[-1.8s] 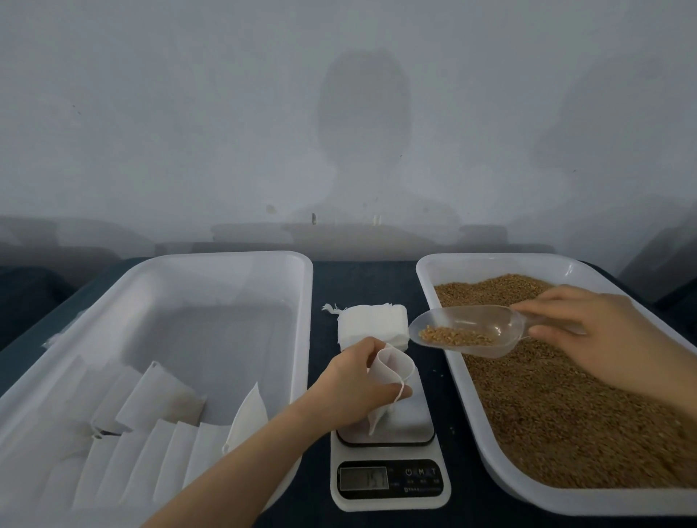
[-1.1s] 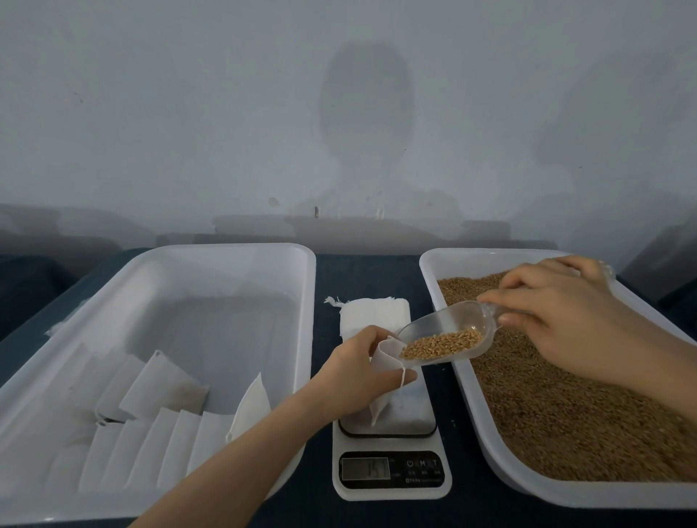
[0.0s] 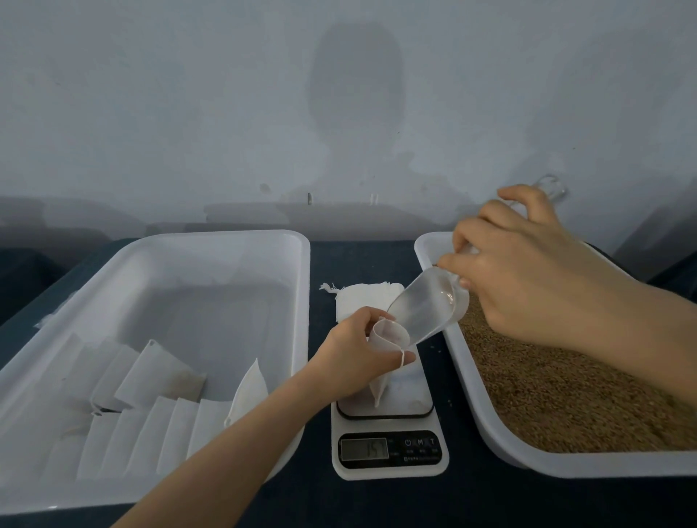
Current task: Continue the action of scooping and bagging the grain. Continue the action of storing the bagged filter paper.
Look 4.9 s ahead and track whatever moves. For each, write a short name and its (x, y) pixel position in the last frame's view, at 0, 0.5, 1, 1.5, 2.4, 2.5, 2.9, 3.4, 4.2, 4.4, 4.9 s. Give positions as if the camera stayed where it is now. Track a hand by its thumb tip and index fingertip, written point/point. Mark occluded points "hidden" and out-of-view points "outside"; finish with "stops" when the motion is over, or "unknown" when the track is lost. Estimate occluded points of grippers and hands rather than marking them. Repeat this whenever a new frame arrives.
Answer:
clear plastic scoop: (437, 299) (434, 302) (435, 302) (447, 311) (492, 313) (504, 318) stops
white filter paper bag: (388, 351) (387, 350) (388, 351) (386, 361) (389, 335) (390, 335) (384, 334) (386, 344) (387, 339) (387, 339) (387, 345)
left hand: (415, 350)/(394, 315) (414, 350)/(392, 315) (416, 351)/(393, 315) (376, 324)/(393, 319) (371, 302)/(373, 307) (370, 299)/(371, 306) (359, 298)/(366, 300) (382, 322)/(381, 309) (395, 333)/(382, 308) (395, 334)/(381, 309) (399, 343)/(390, 327)
right hand: (492, 278)/(466, 271) (492, 276)/(472, 271) (492, 280)/(470, 270) (497, 305)/(474, 288) (482, 315)/(486, 297) (441, 317)/(439, 277) (409, 308)/(405, 306) (404, 326)/(399, 319) (406, 327)/(399, 313) (406, 326)/(399, 312) (388, 352)/(382, 328)

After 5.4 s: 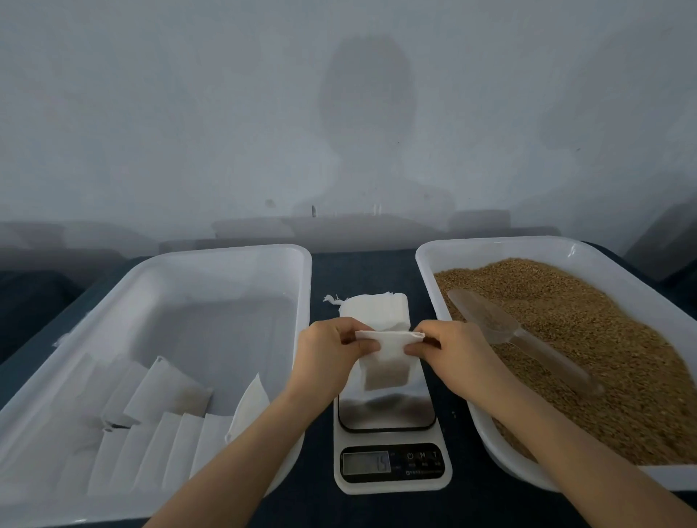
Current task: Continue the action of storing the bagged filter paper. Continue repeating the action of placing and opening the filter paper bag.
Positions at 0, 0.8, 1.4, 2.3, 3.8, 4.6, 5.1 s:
white filter paper bag: (387, 359) (369, 349) (190, 384) stops
white filter paper bag: hidden hidden hidden hidden (390, 349) (395, 338) (399, 316)
left hand: (375, 343)/(378, 341) (351, 318)/(350, 329) (165, 379)/(165, 367) (348, 325)/(353, 319) (396, 328)/(400, 345) (397, 351)/(397, 358) (361, 307)/(369, 303)
right hand: (403, 348)/(414, 358) (412, 327)/(408, 322) (422, 321)/(412, 314) (450, 301)/(437, 297) (399, 343)/(401, 346) (401, 346)/(399, 356) (409, 332)/(399, 336)

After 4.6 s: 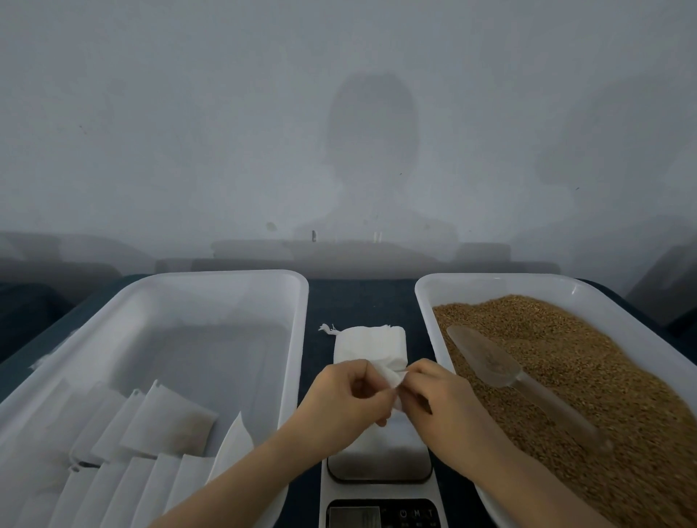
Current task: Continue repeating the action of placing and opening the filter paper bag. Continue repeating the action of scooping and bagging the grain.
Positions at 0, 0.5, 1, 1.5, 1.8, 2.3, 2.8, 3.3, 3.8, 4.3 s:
clear plastic scoop: (503, 368) (503, 368) (503, 368) (503, 368) (503, 368) (503, 368) (503, 368) (503, 368) (503, 369) (560, 357)
white filter paper bag: (391, 380) (396, 356) (393, 358) (396, 390) (384, 381) (389, 396) (393, 401) (385, 391) (389, 401) (384, 406)
left hand: (393, 395)/(392, 403) (356, 344)/(365, 340) (344, 338)/(353, 355) (415, 414)/(409, 352) (404, 394)/(396, 344) (413, 424)/(390, 339) (401, 421)/(407, 363) (407, 406)/(399, 367) (409, 408)/(405, 356) (406, 416)/(396, 356)
right hand: (397, 388)/(394, 400) (406, 375)/(395, 379) (408, 357)/(415, 387) (404, 380)/(404, 410) (397, 375)/(387, 378) (398, 388)/(383, 378) (394, 391)/(390, 414) (397, 375)/(385, 379) (509, 389)/(526, 383) (588, 357)/(577, 357)

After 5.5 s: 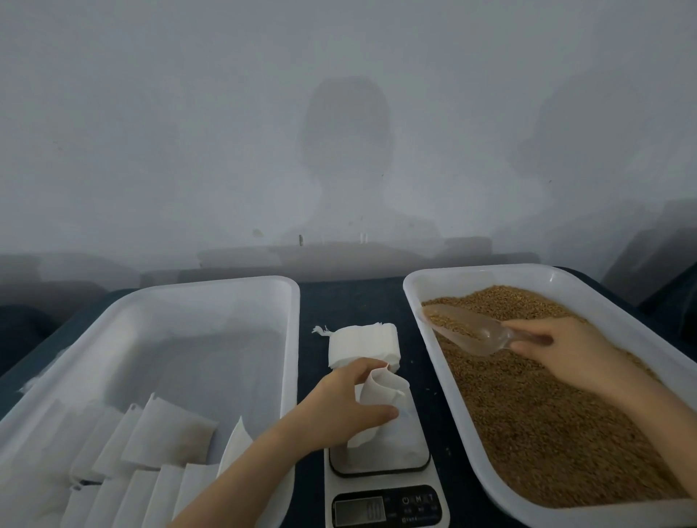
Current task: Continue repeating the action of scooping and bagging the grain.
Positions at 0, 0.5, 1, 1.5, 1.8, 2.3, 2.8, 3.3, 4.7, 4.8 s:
clear plastic scoop: (486, 335) (456, 361) (440, 374) (433, 369) (424, 367) (409, 367) (524, 320) (544, 410) (506, 369) (479, 365)
white filter paper bag: (379, 400) (376, 398) (370, 413) (370, 419) (369, 420) (374, 404) stops
left hand: (397, 406)/(392, 361) (400, 402)/(392, 359) (406, 412)/(398, 372) (412, 415)/(399, 373) (413, 417)/(397, 377) (399, 413)/(388, 370) (391, 406)/(384, 378) stops
right hand: (508, 349)/(494, 321) (489, 353)/(463, 322) (471, 358)/(444, 328) (455, 341)/(425, 317) (457, 337)/(416, 318) (472, 328)/(434, 331) (572, 321)/(546, 299) (563, 395)/(528, 372) (542, 376)/(512, 344) (518, 366)/(489, 335)

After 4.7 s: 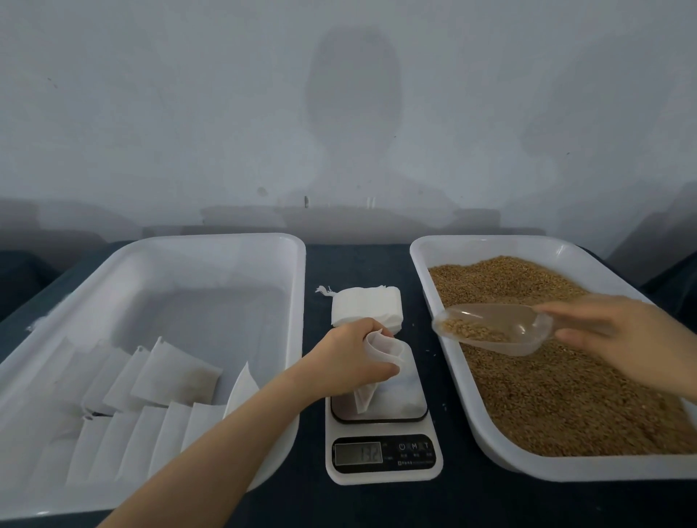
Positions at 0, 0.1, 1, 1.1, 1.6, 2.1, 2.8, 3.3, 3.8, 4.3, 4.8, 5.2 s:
clear plastic scoop: (512, 329) (485, 324) (434, 316) (429, 312) (420, 313) (435, 310) (517, 298) (510, 342) (523, 347) (535, 317) (458, 321) (435, 316)
right hand: (546, 339)/(520, 306) (523, 327)/(497, 296) (461, 296)/(430, 278) (468, 296)/(429, 281) (491, 293)/(438, 275) (513, 295)/(457, 273) (576, 314)/(541, 280) (543, 334)/(519, 308) (553, 351)/(532, 328) (563, 333)/(545, 302) (491, 315)/(468, 286) (488, 311)/(456, 290)

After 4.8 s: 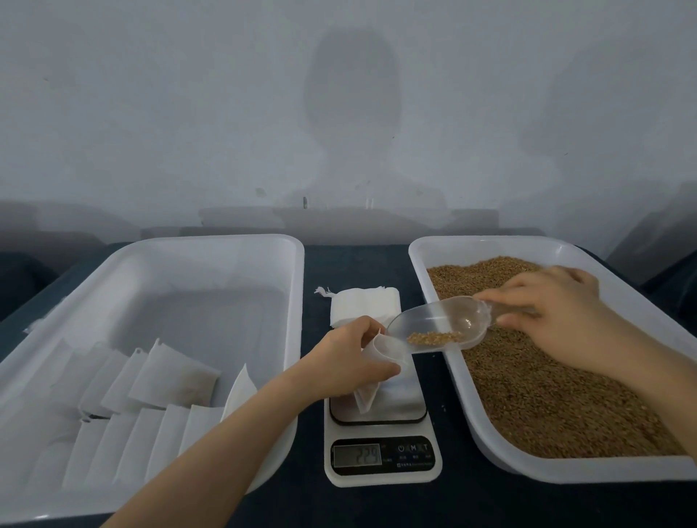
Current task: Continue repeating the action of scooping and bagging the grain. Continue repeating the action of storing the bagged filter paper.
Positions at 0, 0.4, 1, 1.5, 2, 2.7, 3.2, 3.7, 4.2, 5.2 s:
clear plastic scoop: (456, 322) (433, 317) (446, 288) (494, 327) stops
white filter paper bag: (379, 361) (375, 359) (373, 366) (369, 375) (372, 373) (373, 348) (379, 357) (379, 358) (380, 359) (378, 350)
left hand: (399, 361)/(387, 329) (396, 359)/(386, 330) (393, 350)/(381, 330) (385, 315)/(387, 336) (374, 329)/(376, 328) (345, 316)/(353, 316) (379, 341)/(374, 338) (382, 342)/(375, 338) (382, 342)/(375, 340) (373, 322)/(353, 342)
right hand: (489, 316)/(466, 287) (486, 312)/(454, 291) (509, 293)/(485, 269) (507, 338)/(523, 352) (374, 357)/(376, 333) (390, 327)/(389, 324) (392, 330)/(388, 327) (394, 325)/(388, 326) (394, 325)/(388, 326) (402, 319)/(391, 314)

